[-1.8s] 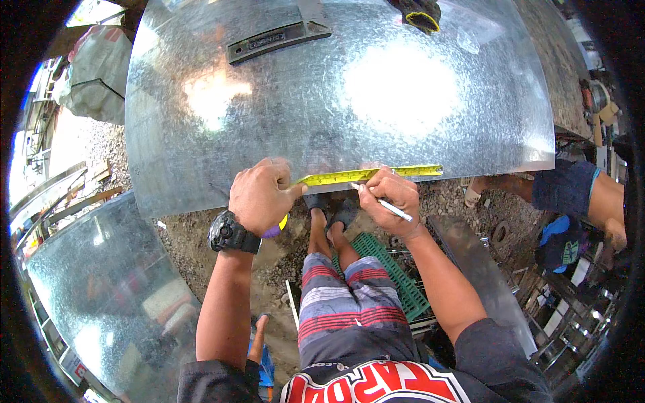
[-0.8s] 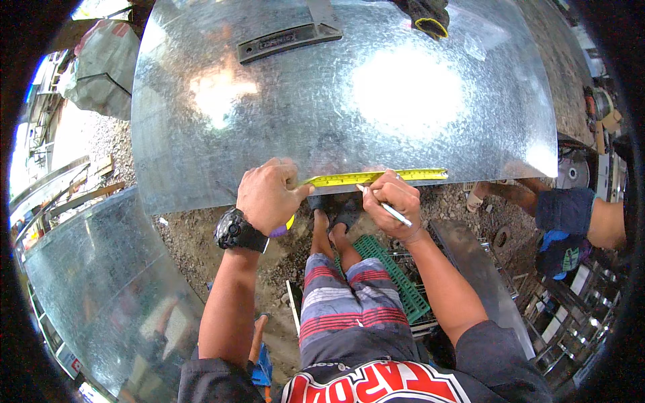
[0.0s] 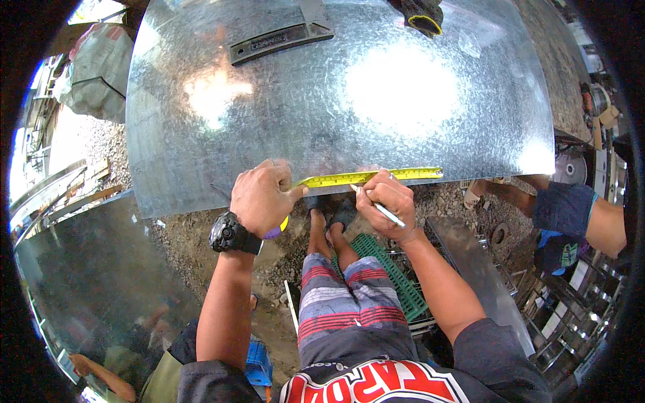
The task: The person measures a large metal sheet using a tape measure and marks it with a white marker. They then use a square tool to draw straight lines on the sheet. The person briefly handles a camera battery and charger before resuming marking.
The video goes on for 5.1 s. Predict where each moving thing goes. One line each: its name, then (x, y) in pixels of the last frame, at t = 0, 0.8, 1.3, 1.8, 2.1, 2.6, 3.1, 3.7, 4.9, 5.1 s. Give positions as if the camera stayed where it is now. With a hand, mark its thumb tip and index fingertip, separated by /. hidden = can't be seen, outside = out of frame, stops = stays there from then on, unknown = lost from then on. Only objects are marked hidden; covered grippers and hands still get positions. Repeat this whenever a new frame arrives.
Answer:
white marker: (380, 207) (380, 205) (406, 200) (395, 203) (395, 203) (393, 203) (398, 199) (394, 202) (408, 200) (407, 200)
right hand: (360, 192)/(375, 204) (358, 192)/(375, 203) (382, 191)/(396, 199) (374, 191)/(388, 201) (375, 189)/(387, 199) (374, 189)/(388, 200) (376, 190)/(389, 198) (371, 190)/(386, 198) (387, 187)/(399, 197) (387, 187)/(399, 196)

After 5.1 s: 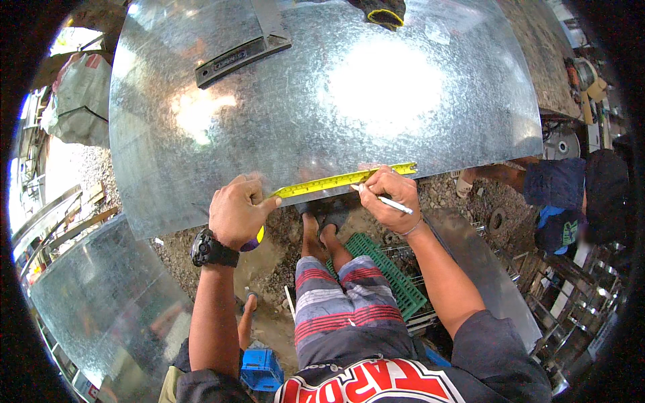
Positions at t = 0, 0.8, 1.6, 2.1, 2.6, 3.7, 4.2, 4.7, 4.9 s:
yellow tape measure with purple case: (313, 185) (314, 185) (312, 185) (311, 184) (297, 141) (320, 172) (348, 172) (357, 176) (357, 179)
white marker: (383, 199) (384, 196) (402, 173) (407, 172) (444, 172) (419, 164) (437, 171) (441, 176) (442, 174)
left hand: (276, 203)/(252, 207) (277, 203)/(253, 207) (278, 199)/(255, 201) (281, 200)/(259, 201) (259, 182)/(243, 196) (291, 186)/(266, 190) (323, 186)/(298, 189) (326, 191)/(304, 192) (328, 192)/(302, 194)
right hand: (361, 188)/(374, 197) (362, 187)/(375, 195) (380, 169)/(382, 151) (388, 165)/(392, 158) (437, 154)/(435, 142) (397, 153)/(399, 149) (421, 158)/(424, 154) (420, 166)/(428, 160) (418, 171)/(428, 164)

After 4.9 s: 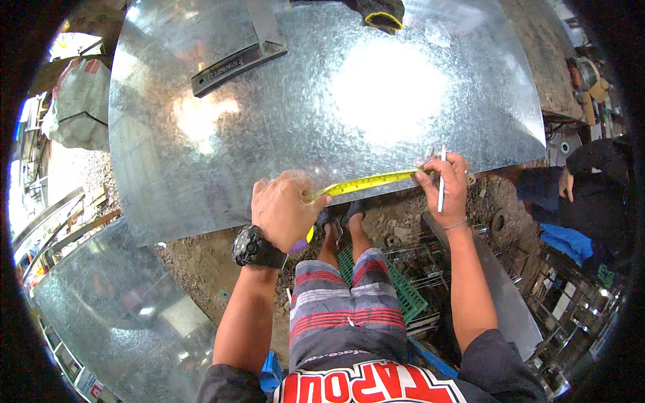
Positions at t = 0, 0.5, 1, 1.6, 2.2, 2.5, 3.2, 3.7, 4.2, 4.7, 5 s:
white marker: (441, 179) (445, 180) (445, 180) (441, 180) (431, 213) (390, 229) (398, 224) (423, 213) (416, 204) (412, 205) (411, 206)
right hand: (417, 176)/(427, 169) (422, 173)/(431, 168) (423, 174)/(431, 170) (421, 175)/(428, 167) (415, 200)/(416, 188) (376, 221)/(376, 211) (385, 212)/(387, 203) (404, 202)/(411, 199) (395, 197)/(407, 197) stops

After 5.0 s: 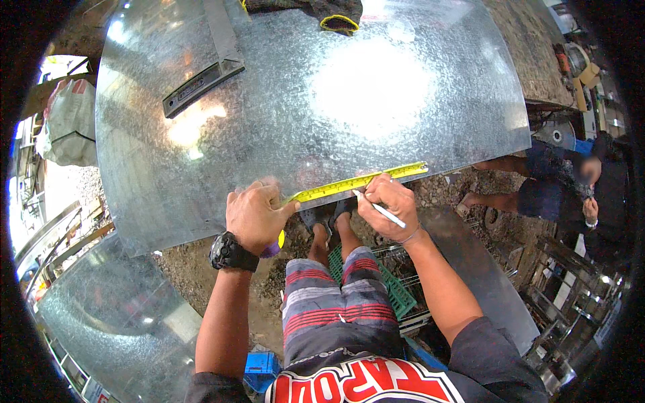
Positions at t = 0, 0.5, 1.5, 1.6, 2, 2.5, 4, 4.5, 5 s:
right hand: (360, 200)/(373, 204) (362, 198)/(375, 205) (360, 203)/(374, 208) (360, 203)/(374, 208) (363, 201)/(375, 204) (359, 196)/(374, 204) (371, 195)/(384, 201) stops

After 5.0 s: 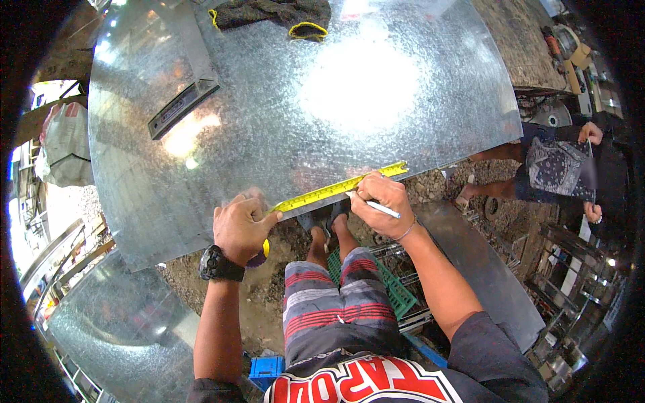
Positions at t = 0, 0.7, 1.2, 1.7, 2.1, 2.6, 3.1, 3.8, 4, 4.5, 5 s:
yellow tape measure with purple case: (311, 196) (311, 197) (311, 196) (311, 197) (311, 198) (311, 197) (311, 196) (332, 190) (364, 179) (370, 176) (369, 176)
white marker: (374, 205) (373, 206) (392, 203) (387, 204) (385, 204) (387, 199) (405, 180) (425, 172) (451, 160) stops
left hand: (278, 217)/(255, 225) (277, 218)/(251, 226) (279, 217)/(254, 226) (277, 217)/(254, 226) (277, 218)/(252, 227) (278, 217)/(254, 226) (279, 216)/(257, 223) (301, 213)/(274, 216) (335, 199)/(308, 204) (341, 193)/(318, 198) (341, 194)/(318, 197)
right hand: (355, 198)/(367, 201) (352, 198)/(369, 203) (369, 194)/(382, 200) (367, 193)/(378, 200) (365, 194)/(380, 200) (366, 191)/(383, 197) (383, 174)/(385, 178) (405, 168)/(409, 161) (432, 157)/(435, 152) stops

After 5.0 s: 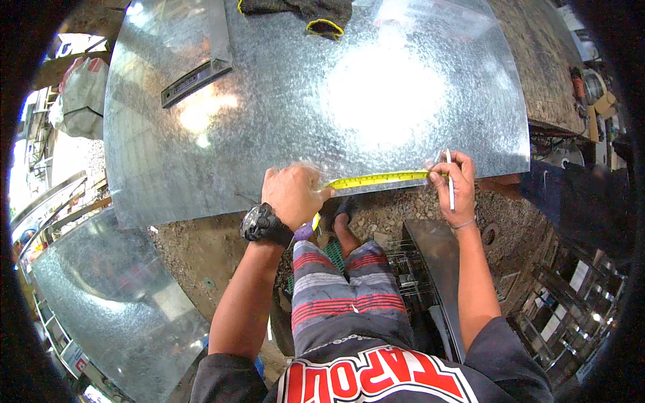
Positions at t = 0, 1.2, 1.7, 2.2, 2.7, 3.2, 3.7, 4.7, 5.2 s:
white marker: (450, 180) (388, 205) (384, 206) (383, 207) (388, 204) (385, 205) (419, 193) (424, 202) (423, 202)
right hand: (432, 175)/(437, 170) (367, 195)/(377, 197) (365, 197)/(378, 203) (365, 196)/(377, 203) (366, 199)/(379, 203) (365, 195)/(379, 201) (396, 187)/(407, 193) (406, 193)/(416, 194) (404, 192)/(414, 195)

